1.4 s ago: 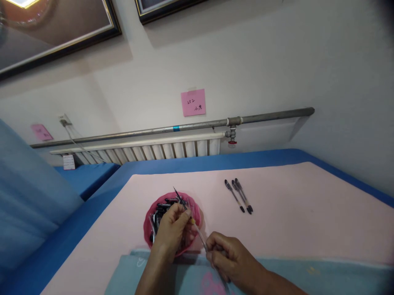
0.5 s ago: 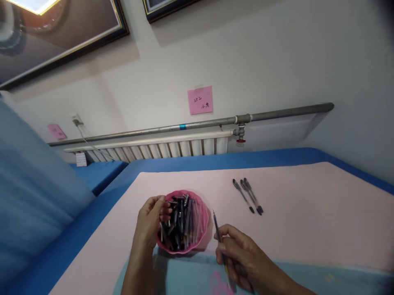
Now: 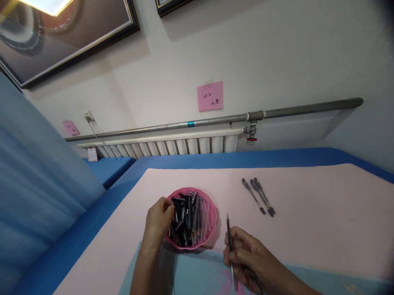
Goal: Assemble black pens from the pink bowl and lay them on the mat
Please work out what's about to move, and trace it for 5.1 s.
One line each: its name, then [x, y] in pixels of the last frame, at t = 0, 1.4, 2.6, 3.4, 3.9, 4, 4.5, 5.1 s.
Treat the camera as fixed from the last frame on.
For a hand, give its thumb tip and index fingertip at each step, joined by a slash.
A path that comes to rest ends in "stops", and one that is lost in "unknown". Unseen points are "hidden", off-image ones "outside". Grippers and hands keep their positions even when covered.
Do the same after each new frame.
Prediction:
clear pen barrel (assembled into a black pen): [231, 258] [231, 261] [258, 226] [257, 230] [246, 238] [246, 233] [246, 221] [246, 223]
spare clear pen barrel: hidden hidden [237, 215] [232, 232] [203, 212] [195, 203] hidden hidden
small black pen end plug: hidden hidden hidden hidden hidden hidden [206, 220] [223, 238]
left hand: [173, 206]/[174, 208] [177, 219]/[180, 220] [221, 224]/[216, 230] [229, 224]/[227, 227] [213, 224]/[209, 231] [197, 214]/[193, 220] [218, 224]/[217, 211] [231, 248]/[243, 230]
right hand: [229, 253]/[230, 251] [229, 258]/[230, 253] [244, 210]/[249, 223] [243, 213]/[246, 225] [234, 227]/[230, 224] [237, 235]/[233, 225] [243, 216]/[240, 219] [245, 218]/[241, 223]

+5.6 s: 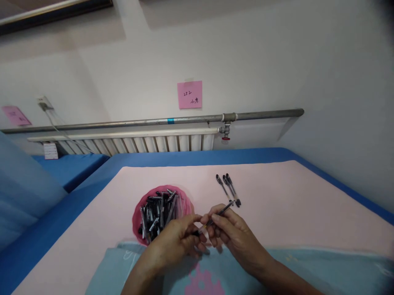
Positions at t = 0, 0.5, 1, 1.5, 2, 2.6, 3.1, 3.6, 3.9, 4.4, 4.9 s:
clear pen barrel (assembled into a black pen): [215, 219] [218, 213] [221, 211] [221, 212] [222, 212] [224, 211] [224, 212] [217, 228] [216, 229] stops
small black pen end plug: [196, 234] [198, 223] [200, 221] [200, 223] [204, 224] [207, 227] [209, 228] [217, 255] [217, 256] stops
left hand: [203, 240]/[211, 226] [206, 227]/[206, 214] [204, 214]/[201, 230] [202, 213]/[203, 229] [207, 214]/[208, 230] [212, 218]/[209, 228] [208, 230]/[208, 235] [148, 196]/[151, 200] [138, 202]/[142, 202] [142, 206]/[146, 209] [170, 208]/[172, 207]
right hand: [213, 213]/[210, 219] [217, 205]/[213, 213] [220, 203]/[218, 210] [220, 204]/[218, 210] [221, 202]/[220, 209] [217, 203]/[218, 207] [219, 206]/[217, 215] [210, 212]/[214, 227] [207, 215]/[212, 228] [206, 216]/[212, 231] [204, 216]/[210, 231]

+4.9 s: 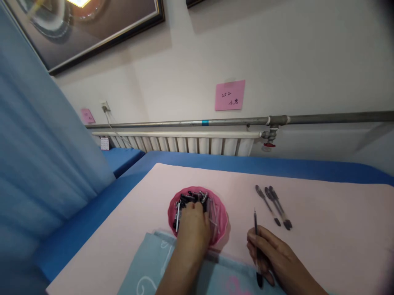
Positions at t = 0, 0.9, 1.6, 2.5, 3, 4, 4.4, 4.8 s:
clear pen barrel (assembled into a black pen): [257, 249] [257, 250] [258, 250] [257, 252] [251, 261] stops
small black pen end plug: [260, 281] [259, 280] [261, 283] [261, 285] outside outside stops
silver pen tip cone: hidden hidden hidden hidden [213, 212] [230, 215] [236, 218] [203, 201]
left hand: [204, 211]/[204, 210] [173, 202]/[179, 200] unknown
right hand: [246, 230]/[253, 249] [247, 231]/[253, 250] [247, 233]/[253, 250] [246, 235]/[253, 251] [241, 246]/[250, 260] [243, 251]/[252, 267] [240, 253]/[248, 267] [240, 248]/[248, 261]

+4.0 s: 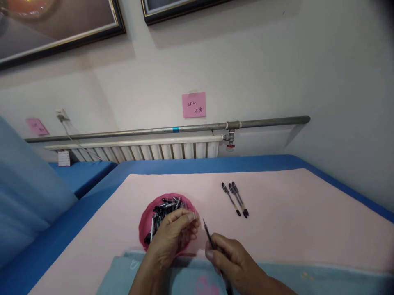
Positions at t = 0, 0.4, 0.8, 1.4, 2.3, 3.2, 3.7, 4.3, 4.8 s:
small black pen end plug: [229, 290] [227, 290] [229, 291] [228, 285] [226, 291] [226, 293] [227, 293] [226, 293] [230, 282]
silver pen tip cone: [195, 216] [199, 217] [171, 207] hidden hidden hidden hidden hidden hidden
black pen grip sleeve: hidden hidden hidden hidden [178, 206] [194, 220] [197, 222] [207, 233] [210, 221]
left hand: [195, 214]/[196, 221] [198, 215]/[200, 221] [170, 205]/[166, 208] [151, 205]/[151, 210] [177, 204]/[179, 208] [195, 213]/[192, 220] [197, 214]/[195, 221] [211, 223]/[203, 235] [193, 206]/[200, 214]
right hand: [206, 247]/[214, 260] [204, 250]/[212, 261] [206, 245]/[213, 256] [206, 238]/[214, 250] [201, 250]/[210, 261] [201, 254]/[211, 263] [201, 253]/[212, 263] [203, 247]/[212, 251] [207, 234]/[216, 244]

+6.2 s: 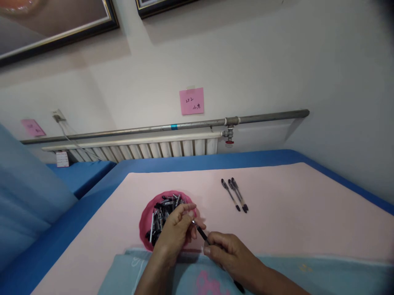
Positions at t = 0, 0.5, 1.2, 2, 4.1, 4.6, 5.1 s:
clear pen barrel (assembled into a black pen): [219, 257] [218, 257] [219, 255] [219, 251] hidden [217, 248] [214, 252]
small black pen end plug: [239, 287] [236, 288] [234, 285] [231, 279] hidden hidden hidden
silver pen tip cone: [193, 221] [198, 226] [203, 220] hidden hidden [205, 216] [200, 223]
black pen grip sleeve: [202, 234] [203, 234] [208, 229] [209, 226] hidden [209, 226] [205, 234]
left hand: [197, 208]/[197, 206] [201, 210]/[200, 204] [207, 214]/[203, 225] [206, 209]/[209, 219] [169, 206]/[167, 205] [169, 206]/[170, 206] [191, 206]/[186, 203]
right hand: [205, 248]/[216, 256] [205, 246]/[215, 255] [207, 239]/[215, 252] [207, 237]/[215, 250] unknown

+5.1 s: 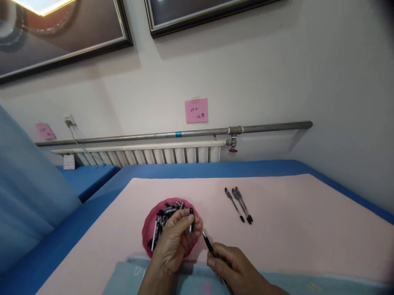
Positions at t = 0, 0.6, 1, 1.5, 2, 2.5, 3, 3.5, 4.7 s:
clear pen barrel (assembled into a black pen): [218, 264] [218, 261] [213, 255] [219, 218] [253, 205] [253, 205] [247, 204] stops
small black pen end plug: hidden hidden [230, 288] [229, 244] [247, 230] [260, 220] [258, 219] stops
black pen grip sleeve: [209, 244] [209, 246] [203, 237] hidden hidden hidden hidden hidden hidden
clear and black pen cap: [191, 220] [201, 225] [194, 221] [210, 196] [246, 195] [247, 193] [241, 193] stops
left hand: [195, 215]/[189, 211] [203, 218]/[199, 217] [198, 215]/[194, 215] [194, 213]/[190, 208] [186, 213]/[184, 209] [165, 207]/[164, 205] [168, 209]/[166, 207] [152, 213]/[154, 213] [173, 225]/[171, 228]
right hand: [207, 257]/[217, 270] [207, 256]/[217, 269] [209, 253]/[213, 260] [223, 230]/[221, 232] [256, 210]/[254, 212] [258, 208]/[253, 209] [253, 207]/[246, 208] [215, 259]/[216, 273] [217, 261]/[214, 271]

